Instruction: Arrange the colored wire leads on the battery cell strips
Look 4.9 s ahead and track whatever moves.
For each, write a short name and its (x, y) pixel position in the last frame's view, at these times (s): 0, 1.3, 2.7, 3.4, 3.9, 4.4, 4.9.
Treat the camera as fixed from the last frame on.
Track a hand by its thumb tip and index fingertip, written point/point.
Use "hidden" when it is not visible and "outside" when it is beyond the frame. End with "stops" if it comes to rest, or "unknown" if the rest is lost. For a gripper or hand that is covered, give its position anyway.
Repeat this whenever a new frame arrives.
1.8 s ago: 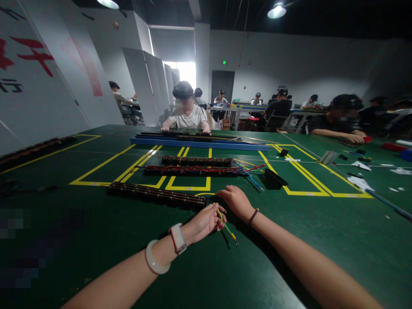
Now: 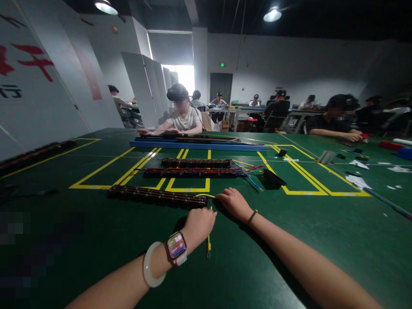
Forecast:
yellow and green wire leads: (210, 225) (218, 207) (222, 221) (220, 224) (214, 224) (221, 230) (217, 206)
left hand: (220, 214)/(213, 223) (226, 212)/(224, 226) (216, 204)/(221, 210) (221, 208)/(223, 216) (219, 212)/(214, 220) (225, 221)/(221, 227) (228, 214)/(226, 229)
right hand: (220, 200)/(217, 199) (215, 206)/(215, 208) (222, 203)/(221, 203) (221, 206)/(218, 205) (222, 204)/(217, 201) (215, 207)/(212, 197) (215, 207)/(215, 204)

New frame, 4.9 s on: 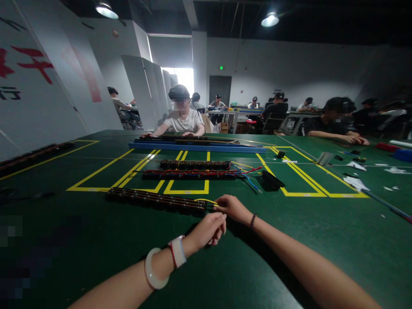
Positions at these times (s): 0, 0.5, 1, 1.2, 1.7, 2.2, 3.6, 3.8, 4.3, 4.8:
yellow and green wire leads: (216, 208) (214, 207) (213, 210) (219, 216) (221, 228) (221, 226) (211, 231) (212, 231) (220, 234) (216, 207)
left hand: (226, 216)/(224, 231) (218, 208)/(222, 214) (215, 204)/(222, 214) (214, 204)/(220, 213) (214, 204)/(219, 213) (220, 211)/(221, 216) (217, 219)/(213, 225) (220, 220)/(216, 227) (226, 226)/(222, 234) (222, 210)/(224, 222)
right hand: (214, 208)/(213, 206) (217, 207)/(213, 207) (215, 215)/(216, 215) (216, 213)/(215, 213) (216, 215)/(220, 214) (220, 200)/(219, 201) (220, 205)/(216, 203) (218, 204)/(214, 200) (212, 213)/(212, 197) (214, 206)/(215, 210)

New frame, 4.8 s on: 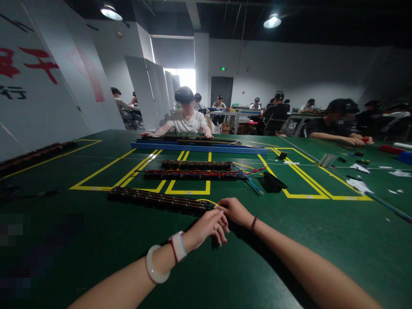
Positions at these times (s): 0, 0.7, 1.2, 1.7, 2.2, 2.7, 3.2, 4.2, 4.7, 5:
yellow and green wire leads: (218, 208) (216, 208) (219, 215) (224, 223) (224, 224) (213, 228) (212, 232) (223, 235) (215, 209) (216, 209)
left hand: (224, 211)/(226, 223) (219, 207)/(227, 214) (218, 207)/(224, 212) (220, 209)/(222, 217) (221, 209)/(225, 219) (221, 212)/(219, 225) (220, 220)/(215, 226) (225, 228)/(221, 233) (225, 224)/(220, 232) (228, 222)/(223, 234)
right hand: (215, 206)/(217, 211) (218, 208)/(222, 213) (220, 211)/(222, 211) (222, 199)/(220, 198) (222, 207)/(218, 203) (222, 206)/(219, 204) (222, 205)/(219, 204) (211, 213)/(215, 208) (217, 209)/(217, 209) (217, 211)/(215, 208)

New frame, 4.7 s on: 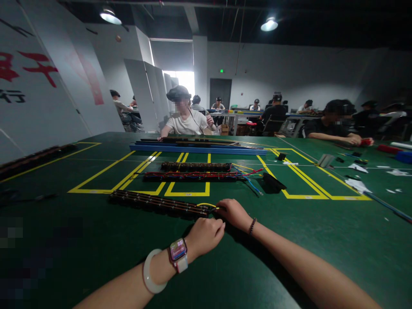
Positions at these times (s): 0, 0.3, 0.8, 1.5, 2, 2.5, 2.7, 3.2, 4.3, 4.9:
yellow and green wire leads: (215, 210) (216, 211) (217, 211) (216, 212) (226, 222) (225, 227) (225, 228) (214, 227) (225, 219) (217, 209)
left hand: (225, 225)/(220, 234) (227, 223)/(222, 236) (222, 211)/(229, 220) (218, 210)/(226, 217) (219, 209)/(227, 219) (223, 213)/(224, 222) (226, 216)/(224, 221) (221, 211)/(221, 222) (226, 215)/(224, 232) (219, 208)/(227, 215)
right hand: (217, 210)/(216, 211) (216, 213)/(215, 210) (218, 211)/(218, 213) (218, 215)/(219, 215) (218, 216)/(221, 217) (221, 202)/(221, 202) (221, 204)/(220, 205) (224, 206)/(218, 202) (217, 209)/(217, 204) (220, 208)/(221, 211)

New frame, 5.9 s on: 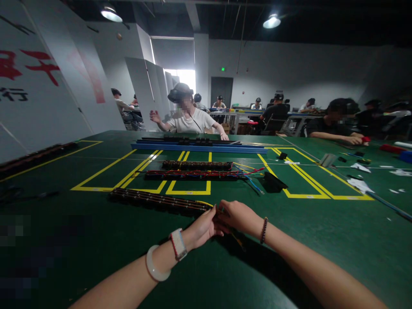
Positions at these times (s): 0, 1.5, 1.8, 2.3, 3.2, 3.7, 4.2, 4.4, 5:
yellow and green wire leads: (225, 225) (215, 227) (215, 232) (220, 235) (217, 208) (216, 208) (225, 230) (224, 228) (223, 226)
left hand: (219, 206)/(225, 214) (219, 213)/(217, 220) (219, 218)/(216, 222) (229, 227)/(225, 232) (222, 212)/(224, 218) (218, 208)/(226, 215) (219, 209)/(223, 214) (219, 209)/(223, 214) (222, 211)/(224, 218)
right hand: (220, 215)/(222, 212) (224, 206)/(217, 201) (224, 206)/(217, 201) (216, 213)/(214, 196) (217, 208)/(218, 211) (218, 209)/(219, 212) (219, 211)/(221, 212) (221, 212)/(221, 212) (222, 203)/(220, 203)

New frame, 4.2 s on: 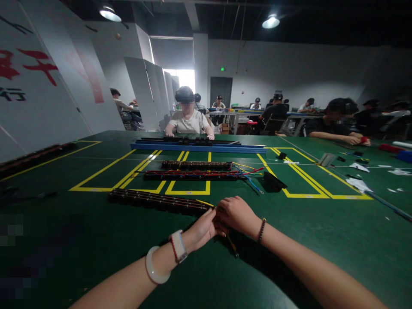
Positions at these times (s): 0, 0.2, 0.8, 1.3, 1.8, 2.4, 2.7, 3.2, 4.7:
yellow and green wire leads: (225, 230) (224, 228) (223, 226) (215, 226) (216, 230) (220, 234) (222, 235) (217, 209) (224, 229)
left hand: (219, 208)/(222, 214) (218, 209)/(223, 214) (222, 210)/(224, 218) (220, 210)/(221, 219) (220, 217)/(215, 225) (223, 223)/(219, 226) (228, 230)/(222, 237) (223, 211)/(225, 222) (226, 217)/(224, 221)
right hand: (219, 211)/(221, 211) (221, 212)/(221, 212) (222, 203)/(220, 203) (221, 206)/(220, 206) (221, 207)/(219, 206) (214, 211)/(212, 202) (212, 218)/(214, 207) (219, 210)/(216, 209) (221, 204)/(219, 204)

